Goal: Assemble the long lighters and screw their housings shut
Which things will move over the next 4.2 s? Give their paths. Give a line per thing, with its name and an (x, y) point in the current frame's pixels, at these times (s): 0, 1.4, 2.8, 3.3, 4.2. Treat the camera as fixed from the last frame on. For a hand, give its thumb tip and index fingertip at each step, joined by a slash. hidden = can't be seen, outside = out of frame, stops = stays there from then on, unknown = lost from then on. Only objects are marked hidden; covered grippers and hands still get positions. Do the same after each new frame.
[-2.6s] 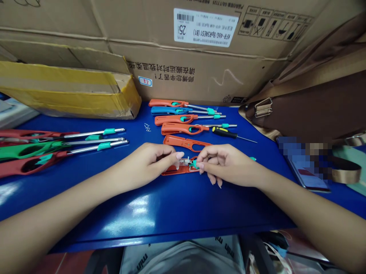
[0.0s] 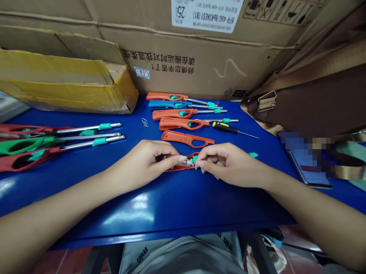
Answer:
left hand: (187, 160)/(183, 167) (187, 159)/(182, 169) (185, 158)/(187, 159) stops
right hand: (196, 164)/(198, 170) (196, 164)/(197, 170) (201, 156)/(197, 158) (201, 157)/(196, 160) (197, 160)/(194, 161)

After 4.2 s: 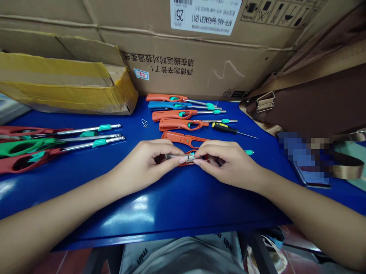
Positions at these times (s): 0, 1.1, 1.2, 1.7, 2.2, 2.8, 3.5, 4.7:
left hand: (186, 160)/(188, 162) (186, 163)/(189, 164) (186, 163)/(189, 165) (185, 162)/(188, 162) (177, 165)/(183, 163) (175, 165)/(178, 163) (178, 163)/(179, 158) (177, 164)/(188, 163)
right hand: (197, 161)/(194, 162) (201, 162)/(196, 164) (202, 162)/(195, 164) (198, 162)/(193, 161) (198, 162)/(192, 159) (196, 171)/(184, 158) (206, 151)/(197, 147) (204, 160)/(208, 161)

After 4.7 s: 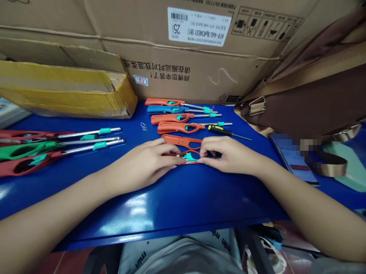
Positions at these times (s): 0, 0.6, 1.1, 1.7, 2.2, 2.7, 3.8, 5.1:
orange housing cover half: (185, 142) (185, 142) (185, 142) (185, 142) (185, 142) (185, 142) (189, 146) (186, 159)
left hand: (175, 165)/(186, 164) (172, 166)/(190, 163) (177, 166)/(184, 161) (177, 167)/(191, 160) (178, 170)/(192, 164) (178, 169)/(192, 159) (172, 153)/(179, 140) (166, 168)/(171, 160)
right hand: (200, 161)/(204, 161) (201, 159)/(200, 162) (199, 159)/(196, 162) (195, 160)/(194, 164) (196, 162)/(196, 164) (197, 162)/(195, 164) (205, 144)/(202, 137) (196, 167)/(192, 155)

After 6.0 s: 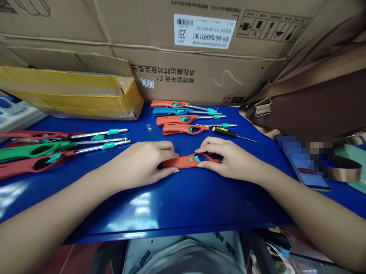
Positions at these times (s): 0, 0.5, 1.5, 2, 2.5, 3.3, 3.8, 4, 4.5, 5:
orange long lighter body with metal nozzle: (194, 164) (191, 162) (195, 155) (196, 161) (193, 164) (188, 153) (170, 134) (178, 145) (183, 148) (186, 150)
orange housing cover half: (190, 161) (188, 160) (190, 153) (191, 160) (189, 163) (182, 151) (163, 134) (172, 144) (177, 147) (180, 149)
left hand: (174, 168)/(177, 161) (178, 166)/(177, 162) (183, 159)/(181, 159) (184, 167)/(193, 159) (187, 170)/(192, 164) (177, 158)/(178, 158) (159, 136)/(156, 140) (170, 148)/(168, 149) (178, 152)/(176, 148) (182, 150)/(174, 158)
right hand: (199, 166)/(194, 156) (200, 164)/(194, 156) (207, 157)/(208, 155) (205, 156)/(201, 154) (198, 172)/(199, 167) (209, 158)/(207, 144) (227, 139)/(225, 138) (217, 153)/(210, 148) (211, 154)/(214, 155) (208, 155)/(216, 156)

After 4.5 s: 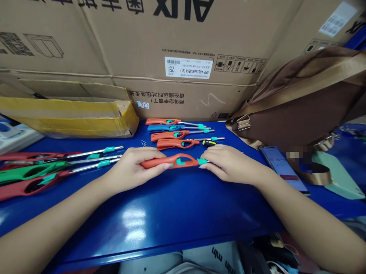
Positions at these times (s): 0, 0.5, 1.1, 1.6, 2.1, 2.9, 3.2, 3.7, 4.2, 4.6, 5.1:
orange long lighter body with metal nozzle: (174, 162) (177, 164) (183, 163) (184, 167) (185, 171) (176, 177) (176, 178) (177, 178) (192, 175) stops
orange housing cover half: (170, 161) (172, 163) (178, 163) (180, 167) (182, 170) (174, 177) (174, 177) (175, 178) (189, 175) stops
black and yellow screwdriver: (212, 144) (212, 144) (212, 144) (212, 144) (211, 146) (130, 157) (130, 156) (131, 155) (185, 139) (196, 146) (194, 147)
small silver screw: hidden hidden hidden hidden hidden hidden (132, 149) (132, 151) (167, 156) (174, 165) (173, 166)
left hand: (169, 166)/(169, 162) (174, 164)/(167, 173) (172, 170)/(178, 161) (170, 174)/(172, 165) (169, 177)/(173, 168) (171, 185)/(178, 175) (172, 185)/(178, 175) (172, 186)/(182, 173) (177, 186)/(183, 173) (178, 171)/(178, 158) (176, 169)/(175, 171)
right hand: (201, 167)/(204, 167) (198, 167)/(206, 168) (203, 160)/(207, 159) (207, 165)/(209, 164) (209, 148)/(212, 144) (161, 157)/(152, 151) (158, 158)/(149, 151) (159, 157)/(150, 149) (204, 123)/(211, 129) (208, 131)/(211, 137) (204, 132)/(210, 137)

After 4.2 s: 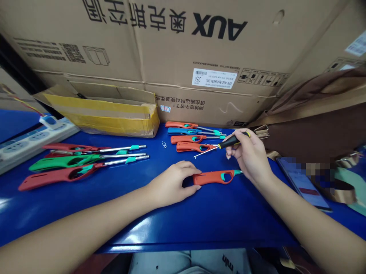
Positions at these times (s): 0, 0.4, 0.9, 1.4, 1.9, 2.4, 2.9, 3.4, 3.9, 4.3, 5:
black and yellow screwdriver: (224, 144) (230, 150) (230, 151) (237, 152) (237, 153) (238, 152) (242, 155) (248, 157) (245, 150) (247, 160) (239, 163)
small silver screw: (195, 158) (199, 166) (199, 167) (201, 170) (200, 171) (201, 170) (201, 172) (201, 175) (207, 175) (213, 180) (210, 181)
left hand: (200, 187)/(205, 175) (204, 172)/(202, 161) (201, 170)/(200, 173) (202, 173)/(200, 174) (202, 174)/(200, 175) (201, 172)/(199, 174) (200, 175)/(201, 176) (202, 180)/(202, 177) (205, 191)/(207, 178) (208, 193)/(210, 180) (207, 192)/(210, 180)
right hand: (233, 130)/(236, 136) (233, 137)/(235, 144) (231, 138)/(234, 143) (239, 137)/(245, 142) (238, 138)/(245, 142) (240, 140)/(245, 141) (238, 151)/(243, 145) (229, 165)/(236, 151) (237, 143)/(243, 134) (236, 157)/(239, 144) (227, 168)/(232, 148)

